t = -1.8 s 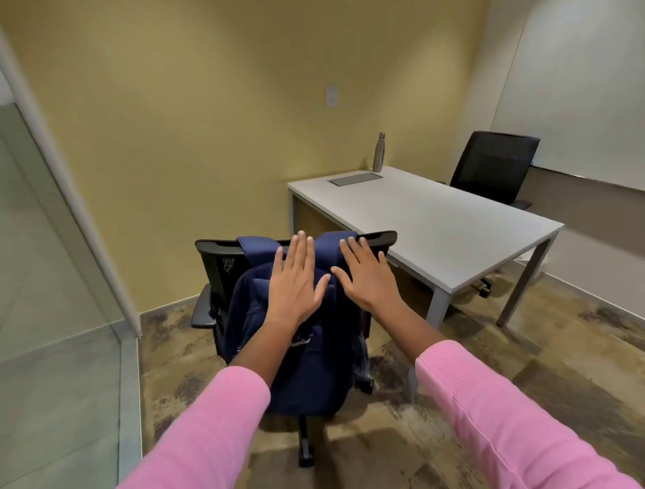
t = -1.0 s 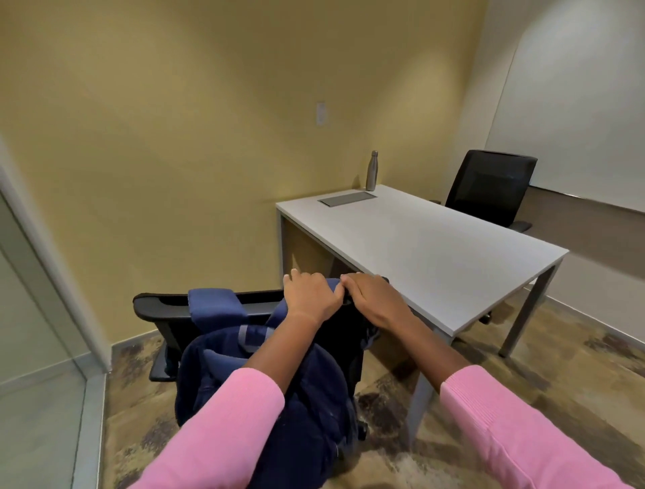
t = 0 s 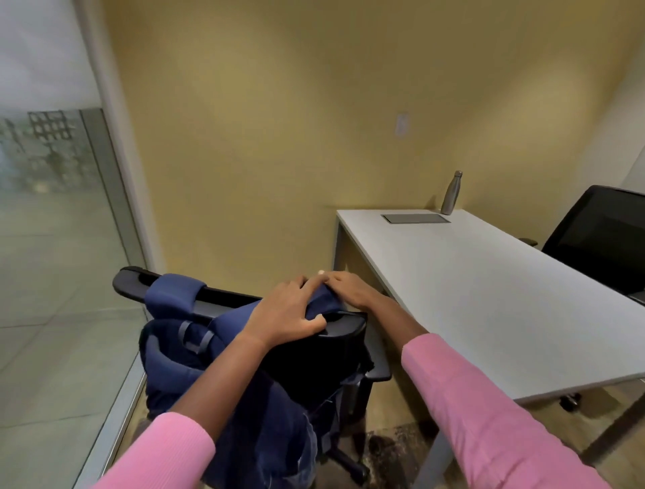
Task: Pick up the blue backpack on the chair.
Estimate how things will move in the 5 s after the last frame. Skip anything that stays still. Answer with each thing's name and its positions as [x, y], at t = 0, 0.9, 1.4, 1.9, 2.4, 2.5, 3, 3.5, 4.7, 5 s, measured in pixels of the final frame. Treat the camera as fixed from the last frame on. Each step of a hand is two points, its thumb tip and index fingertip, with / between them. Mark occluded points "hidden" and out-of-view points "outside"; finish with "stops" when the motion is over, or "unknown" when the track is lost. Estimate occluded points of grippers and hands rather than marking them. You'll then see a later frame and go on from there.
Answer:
navy blue backpack: [234, 408] [234, 412] [219, 431] [176, 445] [148, 451] [145, 452] [161, 442] [163, 436] [125, 460] [108, 451]
left hand: [324, 314]/[328, 271] [342, 329]/[330, 278] [279, 356]/[275, 306] [162, 414]/[210, 342] [168, 416]/[219, 360] [179, 402]/[223, 353] [181, 419]/[222, 374] [190, 310]/[219, 289] [130, 280]/[158, 289] [94, 317]/[136, 298]
right hand: [321, 273]/[315, 285] [312, 327]/[320, 293] [288, 347]/[297, 302] [285, 366]/[303, 328] [206, 443]/[250, 376] [165, 449]/[239, 368] [217, 413]/[239, 374] [246, 406]/[249, 368] [221, 396]/[230, 360] [170, 390]/[195, 353]

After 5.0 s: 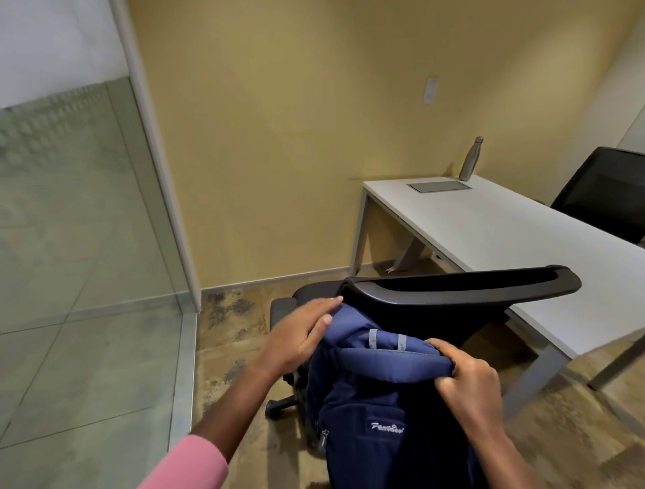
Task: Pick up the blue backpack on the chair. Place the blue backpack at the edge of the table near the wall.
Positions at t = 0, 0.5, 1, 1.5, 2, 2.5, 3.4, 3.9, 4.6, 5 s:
navy blue backpack: [391, 439] [306, 410] [227, 327] [223, 241] [240, 188] [254, 177] [291, 152] [296, 150] [327, 137] [349, 131]
left hand: [331, 316]/[344, 292] [277, 347]/[237, 293] [192, 245]/[176, 239] [181, 138]/[177, 146] [193, 114]/[187, 103] [202, 115]/[197, 122] [270, 140]/[265, 144] [289, 144]/[282, 145] [318, 119]/[311, 120] [343, 114]/[336, 115]
right hand: [443, 377]/[426, 340] [349, 334]/[337, 297] [272, 238]/[256, 210] [280, 159]/[293, 135] [275, 177]/[307, 169] [286, 151]/[309, 150] [309, 115]/[321, 119] [315, 124]/[322, 129] [354, 117]/[365, 119] [376, 110]/[383, 110]

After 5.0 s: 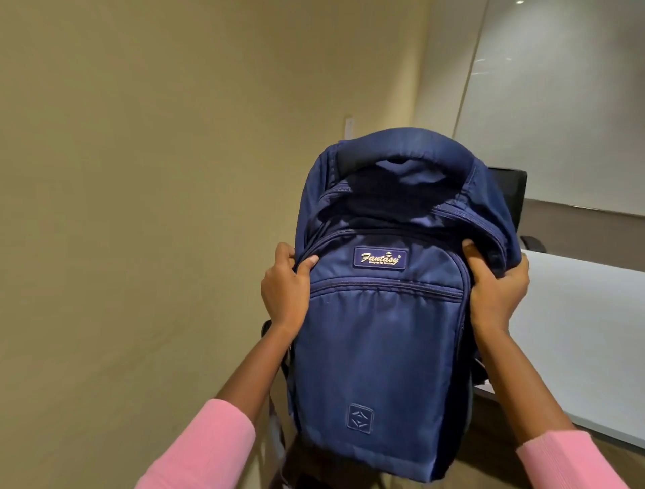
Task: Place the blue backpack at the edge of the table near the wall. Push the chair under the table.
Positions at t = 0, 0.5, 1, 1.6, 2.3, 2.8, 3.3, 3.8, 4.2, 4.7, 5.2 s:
navy blue backpack: [388, 313] [370, 245] [363, 231] [349, 238] [343, 243] [339, 245] [334, 246] [339, 240] stops
left hand: [310, 251]/[293, 262] [314, 208]/[301, 213] [324, 207]/[316, 212] [325, 224]/[320, 224] [357, 276]/[347, 252] [367, 295]/[345, 267] [363, 273]/[342, 261] [369, 286]/[352, 277] [376, 326]/[361, 310] [385, 369]/[373, 339] [401, 467]/[379, 418]
right hand: [470, 239]/[495, 238] [422, 185]/[440, 183] [393, 176]/[404, 172] [362, 187]/[368, 184] [367, 234]/[376, 222] [364, 276]/[377, 262] [359, 268]/[367, 256] [372, 279]/[379, 278] [387, 310]/[396, 311] [387, 362]/[407, 362] [403, 468]/[421, 450]

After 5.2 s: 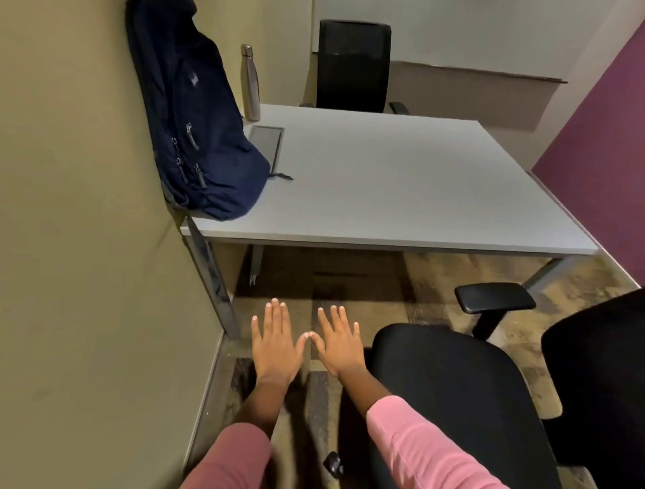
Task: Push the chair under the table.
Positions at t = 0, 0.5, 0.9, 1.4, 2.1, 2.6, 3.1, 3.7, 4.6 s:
black office chair: [504, 403] [504, 403] [504, 403] [504, 403] [504, 403] [504, 403] [504, 403] [504, 403] [485, 406]
left hand: [307, 328]/[280, 298] [330, 414]/[300, 374] [372, 487]/[337, 440] outside/[390, 481] outside outside outside outside outside
right hand: [309, 327]/[322, 308] [338, 405]/[348, 371] [375, 488]/[380, 442] outside/[432, 453] outside outside outside outside outside

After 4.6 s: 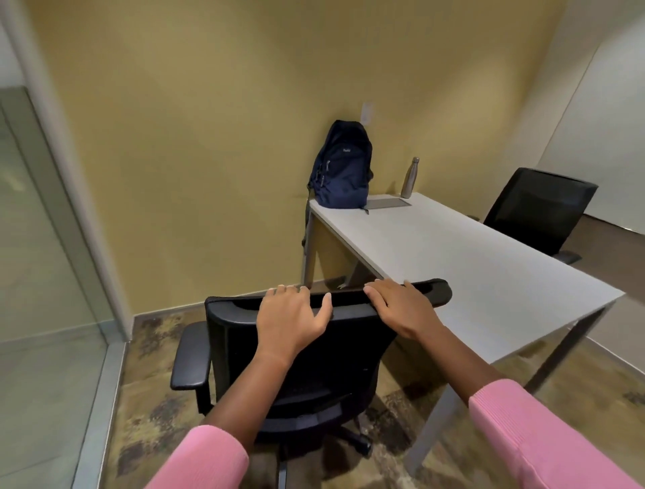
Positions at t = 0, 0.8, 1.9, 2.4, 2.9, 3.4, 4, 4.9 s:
black office chair: [307, 378] [298, 349] [278, 306] [277, 287] [270, 282] [285, 271] [297, 264] [319, 254]
left hand: [326, 292]/[300, 308] [266, 250]/[264, 257] [224, 188]/[236, 198] [231, 173]/[239, 184] [227, 163]/[235, 172] [243, 160]/[251, 167] [263, 156]/[268, 165] [285, 157]/[291, 167]
right hand: [368, 287]/[362, 287] [310, 253]/[317, 262] [252, 201]/[268, 214] [251, 184]/[259, 204] [235, 177]/[237, 194] [246, 172]/[257, 185] [267, 171]/[276, 183] [290, 163]/[304, 176]

